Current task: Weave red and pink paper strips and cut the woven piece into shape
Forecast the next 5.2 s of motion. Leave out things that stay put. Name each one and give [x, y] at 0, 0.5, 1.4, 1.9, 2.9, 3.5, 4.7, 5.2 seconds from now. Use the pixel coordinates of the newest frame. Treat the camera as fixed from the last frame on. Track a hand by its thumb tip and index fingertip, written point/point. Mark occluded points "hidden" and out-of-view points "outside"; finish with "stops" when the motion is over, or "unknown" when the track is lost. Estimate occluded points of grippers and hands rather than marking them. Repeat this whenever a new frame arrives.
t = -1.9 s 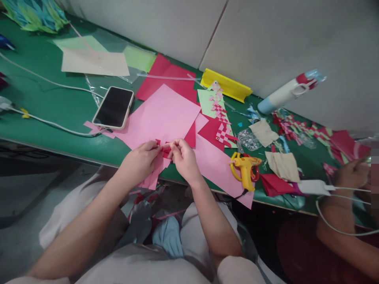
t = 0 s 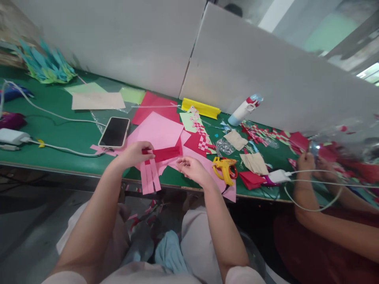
red and pink woven paper strips: [154, 158] [162, 154] [166, 164] [167, 163] [167, 162] [168, 163] [172, 156] [172, 152]
left hand: [154, 156]/[152, 154] [161, 153]/[157, 152] [168, 157]/[167, 159] [169, 165]/[167, 163] [170, 163]/[166, 166] [170, 162]/[164, 170] [168, 166]/[167, 168] [167, 161]/[167, 156]
right hand: [175, 165]/[176, 165] [170, 142]/[172, 150] [169, 149]/[173, 156] [171, 147]/[174, 153] [172, 147]/[173, 150] [169, 149]/[172, 152] [174, 148]/[179, 154] [172, 156]/[173, 158]

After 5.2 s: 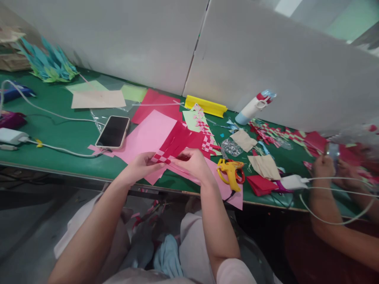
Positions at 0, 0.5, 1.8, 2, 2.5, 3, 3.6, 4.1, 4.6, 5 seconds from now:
red and pink woven paper strips: [172, 154] [165, 157] [161, 154] [161, 154] [161, 158] [168, 161] [172, 162] [174, 165] stops
yellow hot glue gun: [232, 172] [232, 172] [232, 172] [232, 172] [232, 172] [232, 172] [234, 170] [233, 170] [259, 174] [260, 171]
left hand: [165, 164]/[166, 158] [147, 145]/[159, 157] [157, 151]/[159, 157] [158, 152]/[159, 157] [158, 150]/[154, 157] [167, 152]/[163, 157] [171, 151]/[168, 154] [176, 155]/[171, 159] stops
right hand: [171, 159]/[173, 161] [173, 157]/[164, 156] [167, 152]/[166, 158] [167, 152]/[167, 158] [165, 156]/[164, 162] [171, 160]/[171, 170] [231, 175]/[237, 179] [237, 181]/[237, 178] [266, 183]/[265, 177] [245, 175]/[246, 171]

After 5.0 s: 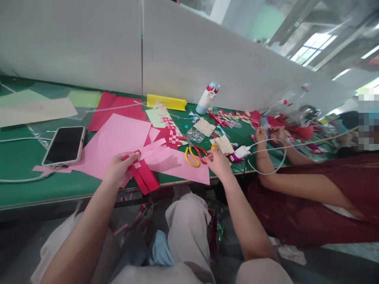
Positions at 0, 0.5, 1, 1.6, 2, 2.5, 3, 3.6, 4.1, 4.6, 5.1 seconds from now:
red and pink woven paper strips: [142, 164] [140, 164] [135, 162] [128, 156] [119, 154] [117, 153] [112, 153] [98, 143] [115, 146] [122, 145] [121, 145]
yellow hot glue gun: [217, 150] [218, 158] stops
scissors with yellow and red handles: [192, 151] [192, 151] [196, 149] [178, 142] [146, 149] [141, 163] [140, 165] [136, 167] [141, 165] [141, 160] [143, 158]
left hand: [141, 153]/[138, 156] [139, 153]/[137, 157] [132, 150]/[131, 154] [119, 145]/[119, 147] [110, 144]/[111, 146] [106, 144]/[108, 148] [111, 146]/[111, 148] [100, 146]/[95, 144] [114, 154]/[118, 153] [117, 153]/[121, 146] [115, 155]/[115, 144]
right hand: [208, 157]/[209, 153] [191, 156]/[200, 150] [198, 155]/[206, 144] [179, 156]/[179, 143] [150, 156]/[145, 152] [146, 171]/[143, 168] [144, 173]/[141, 169] [143, 177]/[138, 173] [149, 169]/[139, 174] [150, 162]/[138, 168] [150, 161]/[140, 165]

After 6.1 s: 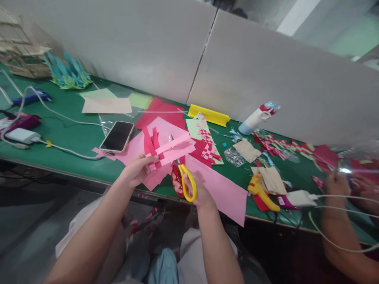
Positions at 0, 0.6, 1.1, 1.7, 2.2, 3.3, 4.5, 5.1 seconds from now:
red and pink woven paper strips: [159, 151] [141, 141] [141, 142] [146, 143] [147, 145] [145, 146] [141, 143] [137, 143]
scissors with yellow and red handles: [180, 167] [180, 170] [180, 170] [176, 171] [174, 174] [176, 173] [174, 173] [172, 174]
left hand: [160, 157]/[154, 157] [148, 147]/[142, 143] [150, 147]/[145, 147] [152, 148]/[146, 145] [154, 150]/[149, 146] [147, 149]/[142, 146] [150, 148]/[145, 148] [151, 151]/[146, 149]
right hand: [183, 174]/[175, 170] [188, 177]/[174, 172] [187, 175]/[174, 180] [181, 181]/[173, 177] [175, 183]/[170, 173] [180, 183]/[172, 176] [171, 190]/[173, 168] [167, 190]/[172, 167]

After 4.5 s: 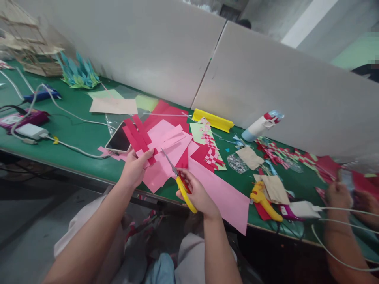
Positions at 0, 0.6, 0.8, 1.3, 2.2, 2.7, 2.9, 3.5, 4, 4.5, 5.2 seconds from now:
red and pink woven paper strips: [147, 144] [144, 144] [147, 142] [153, 135] [151, 135] [149, 138] [150, 139] [148, 138] [149, 139] stops
scissors with yellow and red handles: [178, 176] [176, 177] [176, 175] [179, 172] [174, 171] [174, 172] [174, 172] [171, 173] stops
left hand: [156, 150]/[151, 149] [156, 153]/[151, 150] [158, 150]/[153, 149] [158, 139]/[155, 143] [158, 139]/[156, 140] [159, 145]/[156, 145] [159, 146]/[157, 146] [160, 146]/[157, 149] [159, 146]/[157, 147] [159, 146]/[158, 151] [159, 147]/[158, 152]
right hand: [174, 193]/[176, 171] [170, 193]/[175, 170] [171, 191]/[175, 169] [178, 184]/[173, 170] [171, 182]/[171, 170] [172, 182]/[172, 171] [171, 183]/[170, 173] [168, 183]/[168, 171] [169, 179]/[169, 172] [169, 176]/[167, 173] [171, 173]/[166, 177]

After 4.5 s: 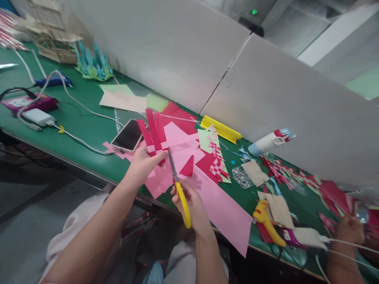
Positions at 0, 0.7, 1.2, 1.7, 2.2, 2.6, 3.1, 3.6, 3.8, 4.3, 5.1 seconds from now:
red and pink woven paper strips: [159, 143] [159, 144] [159, 144] [160, 144] [160, 144] [159, 144] [162, 147] stops
left hand: [170, 151]/[167, 155] [170, 152]/[167, 156] [169, 152]/[167, 156] [170, 153]/[166, 156] [170, 153]/[165, 156] [170, 154]/[165, 156] [173, 156]/[168, 159] [173, 156]/[167, 158] [173, 156]/[167, 158] [174, 160]/[168, 161] [175, 159]/[169, 160]
right hand: [176, 185]/[173, 180] [178, 181]/[172, 184] [178, 183]/[173, 186] [177, 185]/[174, 188] [177, 179]/[172, 189] [178, 181]/[173, 187] [177, 183]/[174, 187] [177, 183]/[174, 190] [178, 181]/[173, 189] stops

